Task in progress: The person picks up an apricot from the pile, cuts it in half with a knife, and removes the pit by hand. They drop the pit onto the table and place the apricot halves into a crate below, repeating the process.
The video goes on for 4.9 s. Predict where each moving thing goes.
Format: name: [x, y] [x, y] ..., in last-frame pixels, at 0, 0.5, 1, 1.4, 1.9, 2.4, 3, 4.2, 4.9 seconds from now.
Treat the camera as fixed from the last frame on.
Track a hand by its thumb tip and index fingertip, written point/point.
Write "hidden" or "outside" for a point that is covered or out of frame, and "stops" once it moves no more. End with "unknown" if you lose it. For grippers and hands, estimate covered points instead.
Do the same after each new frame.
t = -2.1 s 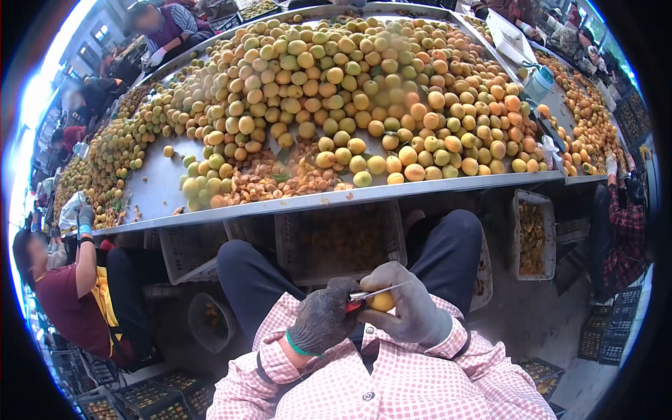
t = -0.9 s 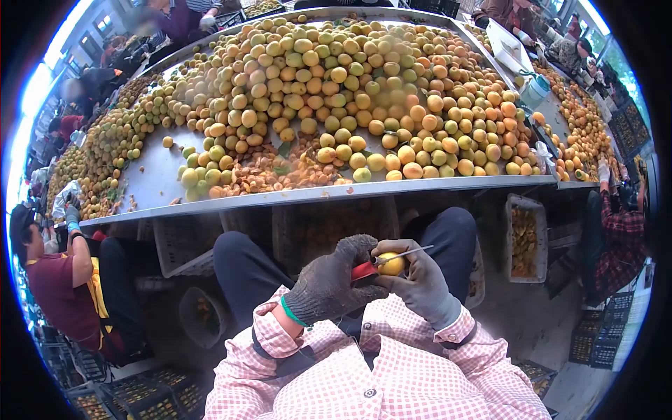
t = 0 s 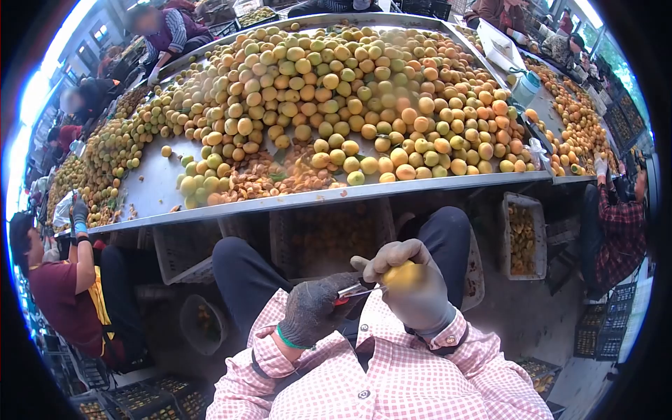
red-handled curved knife: [344, 297] [352, 290] [361, 272] [347, 272] [343, 274] [341, 278] [332, 279] [350, 266] [316, 263]
yellow apricot: [402, 277] [398, 268] [393, 248] [395, 238] [385, 247] [380, 259] [393, 253] [392, 238] [391, 227]
left hand: [356, 303]/[360, 280] [359, 293]/[363, 273] [376, 275]/[370, 257] [365, 275]/[361, 263] [361, 278]/[357, 265] [346, 279]/[351, 259] [345, 277]/[350, 260] [355, 268]/[361, 249] [335, 260]/[332, 246]
right hand: [383, 300]/[395, 260] [383, 294]/[398, 253] [374, 262]/[377, 234] [409, 235]/[387, 206] [374, 263]/[377, 228] [366, 283]/[367, 247] [378, 276]/[380, 232] [412, 244]/[376, 220] [410, 212]/[382, 213]

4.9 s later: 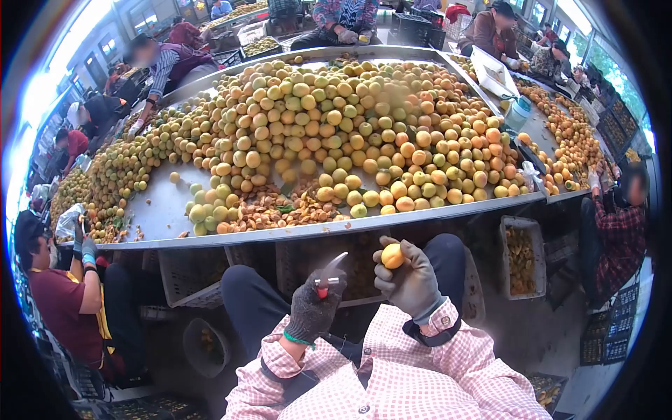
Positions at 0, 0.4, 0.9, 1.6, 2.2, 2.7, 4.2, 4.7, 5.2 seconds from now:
red-handled curved knife: [323, 289] [351, 270] [358, 291] [349, 272] [341, 284] [331, 267] [349, 294] [315, 266] [307, 265]
yellow apricot: [393, 255] [382, 266] [367, 293] [364, 277] [361, 284] [356, 270] hidden [366, 324] [362, 320]
left hand: [342, 286]/[339, 273] [377, 279]/[362, 254] [381, 310]/[374, 258] [378, 292]/[359, 252] [364, 281]/[367, 266] [335, 251]/[356, 259] [366, 303]/[353, 291] [334, 270]/[346, 262] [315, 260]/[328, 261]
right hand: [409, 241]/[384, 243] [389, 243]/[372, 254] [353, 298]/[357, 276] [370, 252]/[363, 261] [372, 274]/[371, 278] [348, 271]/[354, 258] [369, 284]/[361, 281] [357, 312]/[345, 317] [352, 332]/[345, 314]

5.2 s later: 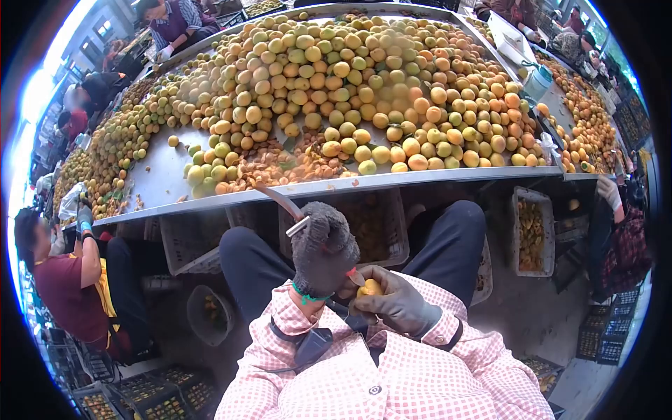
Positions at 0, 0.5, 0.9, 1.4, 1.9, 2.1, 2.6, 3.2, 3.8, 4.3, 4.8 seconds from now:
red-handled curved knife: [306, 228] [315, 235] [320, 234] [297, 222] [267, 207] [263, 213] [251, 216] [269, 201] [297, 200] [307, 202] [304, 201]
yellow apricot: [369, 291] [372, 289] [372, 281] [368, 281] [375, 244] [366, 228] [327, 207] hidden hidden hidden hidden
orange-yellow apricot: [319, 97] [319, 97] [319, 97] [319, 97] [319, 97] [319, 97] [319, 97] [319, 97] [319, 97] [315, 88] [329, 129]
left hand: [315, 222]/[331, 222] [337, 222]/[343, 236] [333, 224]/[345, 237] [309, 214]/[323, 226] [264, 192]/[277, 202] [259, 200]/[270, 207] [252, 203]/[259, 212] [281, 194]/[287, 201] [312, 195]/[316, 199] [321, 198]/[326, 202] [319, 196]/[320, 198]
right hand: [356, 304]/[350, 283] [358, 299]/[361, 277] [361, 286]/[357, 268] [347, 277]/[355, 255] [373, 240]/[364, 225] [363, 228]/[356, 215] [312, 211]/[309, 203] [319, 103]/[327, 91] [326, 99]/[326, 86] [317, 99]/[317, 78] [323, 133]/[318, 117]

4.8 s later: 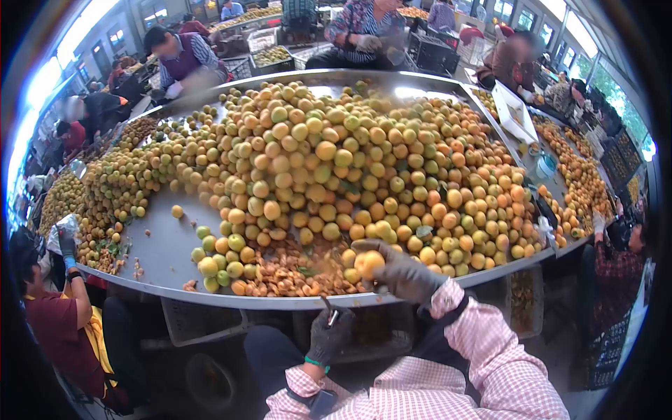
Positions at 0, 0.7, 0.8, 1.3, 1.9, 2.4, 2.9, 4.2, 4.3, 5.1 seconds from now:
red-handled curved knife: [333, 317] [380, 348] [378, 351] [382, 355] [381, 341] [385, 357] [387, 367] [373, 346] [381, 346] [389, 351]
orange-yellow apricot: [369, 265] [407, 340] [407, 345] [403, 351] [402, 332] [431, 335] [431, 345] [429, 323] [427, 325] [427, 334]
left hand: [348, 314]/[348, 314] [388, 359]/[381, 344] [389, 358]/[381, 344] [382, 360]/[380, 349] [395, 351]/[381, 329] [394, 364]/[390, 351] [393, 371]/[392, 355] [392, 351]/[385, 343] [399, 352]/[391, 343] [382, 357]/[390, 341]
right hand: [367, 276]/[355, 247] [408, 335]/[398, 331] [409, 344]/[400, 336] [388, 373]/[391, 350] [399, 338]/[392, 323] [421, 356]/[425, 320] [423, 369]/[426, 332] [414, 342]/[426, 302] [416, 345]/[415, 312] [411, 346]/[424, 319]

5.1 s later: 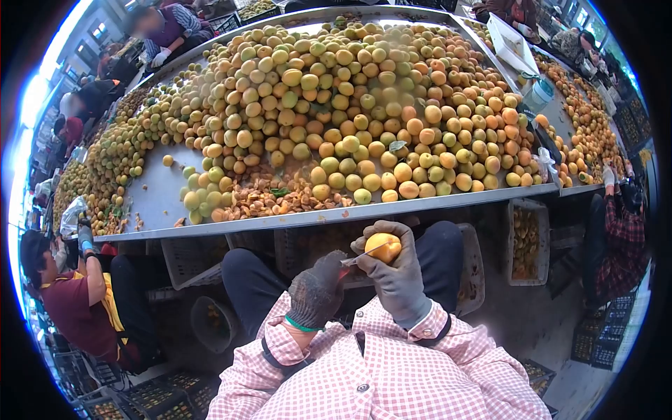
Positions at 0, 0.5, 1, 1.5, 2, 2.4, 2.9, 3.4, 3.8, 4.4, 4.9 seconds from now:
red-handled curved knife: [344, 269] [348, 260] [315, 268] [345, 253] [346, 253] [337, 256] [331, 263] [342, 271] [312, 239] [319, 243] [315, 233]
orange-yellow apricot: [382, 249] [376, 245] [390, 212] [368, 254] [360, 265] [353, 262] [353, 260] [363, 268] [352, 252] [348, 268] [351, 307]
left hand: [338, 275]/[344, 256] [349, 263]/[349, 249] [336, 270]/[331, 263] [370, 275]/[346, 224] [383, 284]/[353, 231] [376, 282]/[339, 230] [356, 275]/[358, 241] [376, 283]/[375, 252] [314, 226]/[357, 233] [336, 249]/[334, 241] [333, 236]/[350, 238]
right hand: [359, 260]/[376, 229] [354, 252]/[373, 226] [406, 203]/[386, 197] [369, 237]/[364, 230] [365, 248]/[365, 248] [357, 245]/[359, 246] [373, 243]/[364, 249] [378, 253]/[368, 256] [369, 230]/[361, 238] [340, 275]/[333, 242] [343, 286]/[330, 289]

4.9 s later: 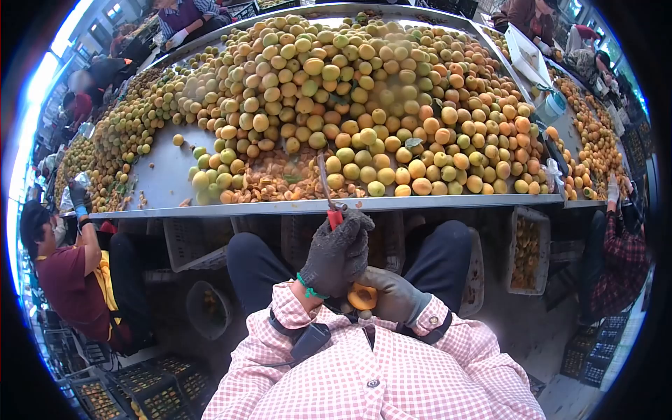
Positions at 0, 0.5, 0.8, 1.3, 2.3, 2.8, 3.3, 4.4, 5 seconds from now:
red-handled curved knife: [335, 217] [321, 212] [332, 222] [322, 225] [326, 224] [329, 233] [318, 218] [265, 236] [279, 237]
orange-yellow apricot: [362, 296] [366, 287] [371, 287] [373, 284] [371, 290] [379, 294] [366, 273] [338, 236] hidden
left hand: [353, 221]/[369, 225] [333, 211]/[355, 212] [352, 223]/[370, 226] [336, 217]/[361, 218] [353, 214]/[364, 222] [357, 222]/[369, 226] [335, 206]/[342, 212] [269, 221]/[277, 226] [290, 225]/[297, 228]
right hand: [356, 275]/[341, 277] [365, 280]/[355, 270] [361, 280]/[364, 270] [360, 291]/[366, 269] [360, 284]/[373, 273] [355, 290]/[371, 285] [345, 284]/[363, 267] [345, 249]/[350, 245] [355, 147]/[352, 129]

